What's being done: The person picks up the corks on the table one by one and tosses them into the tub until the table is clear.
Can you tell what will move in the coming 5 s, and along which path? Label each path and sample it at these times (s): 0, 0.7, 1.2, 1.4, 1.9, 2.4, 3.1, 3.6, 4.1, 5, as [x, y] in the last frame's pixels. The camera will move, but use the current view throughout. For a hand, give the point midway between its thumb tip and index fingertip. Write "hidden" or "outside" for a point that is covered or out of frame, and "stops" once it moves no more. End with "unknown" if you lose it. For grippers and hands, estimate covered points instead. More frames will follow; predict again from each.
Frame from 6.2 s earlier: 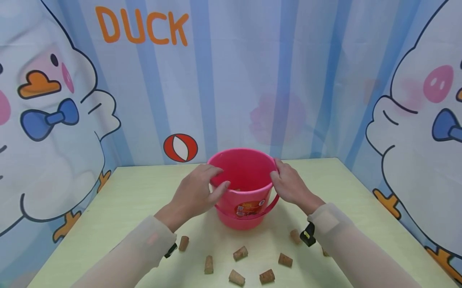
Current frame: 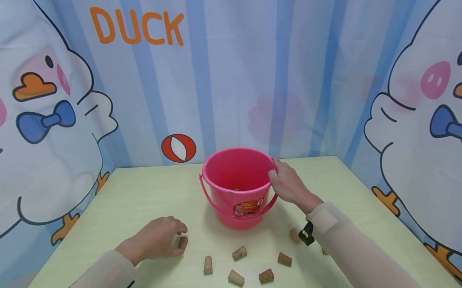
brown cork: [183, 243] [183, 243] [183, 241] [184, 239] [185, 235] [186, 231] [191, 227] [196, 224] [197, 218] [202, 206]
left hand: [187, 236] [186, 240] [187, 239] [188, 237] [189, 234] [190, 231] [195, 226] [200, 222] [203, 217] [206, 205]

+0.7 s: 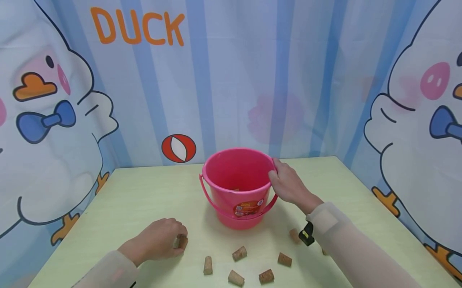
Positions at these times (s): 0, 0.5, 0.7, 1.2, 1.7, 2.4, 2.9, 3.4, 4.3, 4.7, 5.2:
brown cork: [183, 243] [183, 241] [184, 239] [185, 235] [186, 231] [192, 227] [196, 224] [198, 218] [202, 206] [206, 201] [210, 195]
left hand: [186, 240] [187, 239] [188, 238] [189, 234] [190, 231] [196, 226] [200, 222] [203, 218] [207, 205] [211, 200] [214, 193]

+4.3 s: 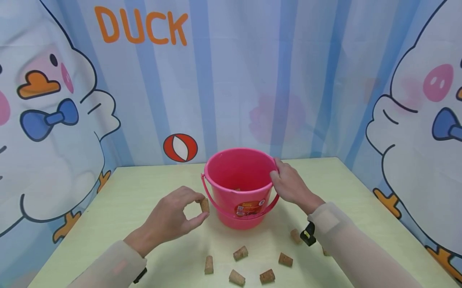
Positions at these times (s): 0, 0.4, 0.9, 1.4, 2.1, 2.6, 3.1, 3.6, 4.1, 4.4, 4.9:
brown cork: [204, 206] [208, 201] [212, 194] [213, 189] [219, 183] [223, 179] [226, 176] [231, 176] hidden hidden hidden
left hand: [208, 205] [212, 200] [216, 192] [216, 188] [222, 185] [224, 181] [228, 179] [230, 179] [231, 176] [229, 176] [227, 179]

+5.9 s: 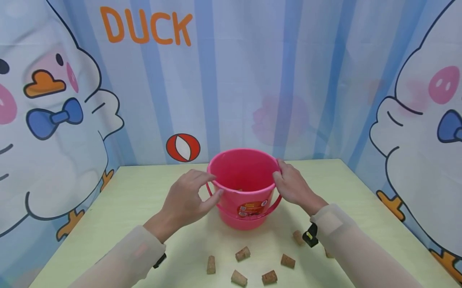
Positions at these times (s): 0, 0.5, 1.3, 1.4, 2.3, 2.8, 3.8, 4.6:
left hand: [221, 183] [221, 187] [217, 197] [217, 198] [217, 211] [217, 216] [217, 231] [215, 241]

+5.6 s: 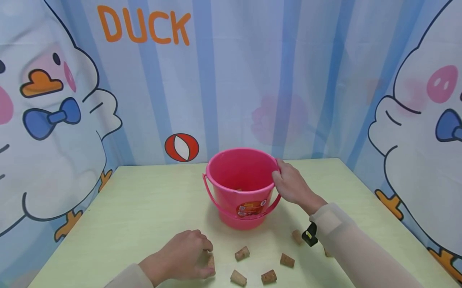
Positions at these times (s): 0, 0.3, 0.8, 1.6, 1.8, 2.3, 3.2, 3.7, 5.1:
light tan cork: [211, 263] [211, 263] [211, 263] [210, 261] [210, 260] [212, 253] [216, 239] [218, 233] [222, 214]
left hand: [214, 253] [213, 257] [212, 258] [212, 257] [213, 255] [215, 247] [219, 234] [222, 228] [227, 207]

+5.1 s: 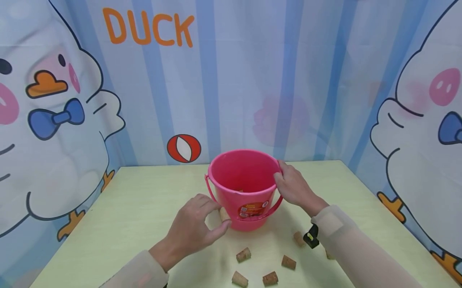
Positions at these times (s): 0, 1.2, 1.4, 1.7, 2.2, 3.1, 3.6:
light tan cork: [224, 214] [226, 196] [226, 193] [226, 189] [229, 184] [233, 177] [234, 177]
left hand: [229, 208] [229, 193] [228, 190] [228, 188] [230, 184] [233, 178] [234, 179]

